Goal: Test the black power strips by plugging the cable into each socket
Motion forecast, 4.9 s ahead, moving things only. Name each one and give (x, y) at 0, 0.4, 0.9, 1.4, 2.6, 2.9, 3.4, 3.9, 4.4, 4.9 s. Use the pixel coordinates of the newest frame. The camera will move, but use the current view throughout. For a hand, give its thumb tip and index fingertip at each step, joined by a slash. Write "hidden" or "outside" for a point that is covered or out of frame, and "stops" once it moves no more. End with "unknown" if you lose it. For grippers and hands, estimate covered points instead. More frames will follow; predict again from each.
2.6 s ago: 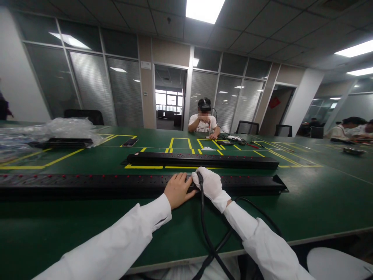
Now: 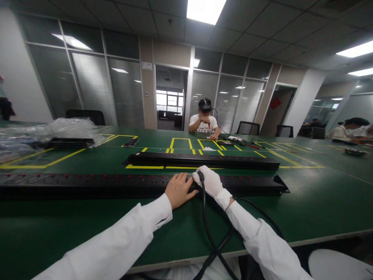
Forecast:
black power cable with plug: (202, 178) (201, 179) (201, 178) (202, 177) (201, 179) (201, 179) (203, 177) (225, 170) (217, 174) (215, 174)
right hand: (196, 173)/(198, 173) (195, 174)/(197, 174) (196, 173)/(198, 174) (196, 173)/(197, 174) (196, 174)/(197, 173) (196, 174)/(197, 173) (197, 172)/(198, 174) (214, 163)/(209, 171) (207, 170)/(208, 174) (205, 172)/(207, 173)

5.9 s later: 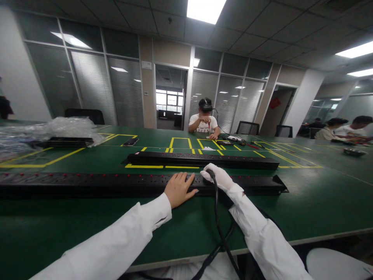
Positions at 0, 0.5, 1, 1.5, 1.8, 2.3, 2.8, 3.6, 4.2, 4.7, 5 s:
left hand: (197, 190)/(195, 175) (197, 190)/(195, 175) (197, 190)/(195, 174) (208, 190)/(204, 175) (207, 190)/(204, 176) (207, 190)/(204, 175) (208, 190)/(204, 175) (205, 190)/(204, 175) stops

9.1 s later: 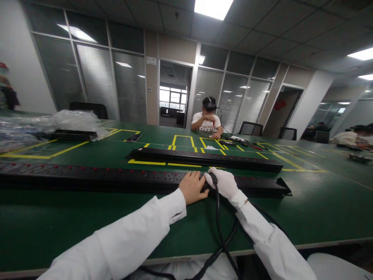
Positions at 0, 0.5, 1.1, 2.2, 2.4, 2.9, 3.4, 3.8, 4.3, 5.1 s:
black power cable with plug: (214, 180) (214, 180) (218, 176) (239, 172) (232, 174) (227, 177) (224, 178) (226, 177) (227, 176) (223, 177)
right hand: (208, 175)/(210, 174) (208, 175)/(211, 173) (210, 173)/(211, 173) (228, 164)/(224, 165) (223, 168)/(221, 169) (217, 175)/(217, 173) (216, 176)/(216, 174) (217, 174)/(216, 174) (217, 174)/(218, 175) (215, 173)/(215, 173)

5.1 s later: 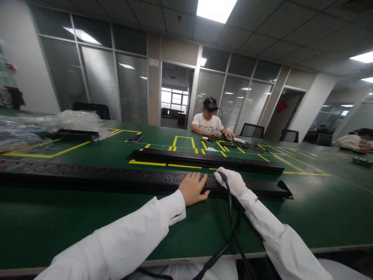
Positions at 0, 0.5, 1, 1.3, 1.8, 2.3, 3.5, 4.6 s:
left hand: (208, 192)/(208, 176) (205, 191)/(205, 175) (207, 191)/(206, 173) (218, 193)/(214, 175) stops

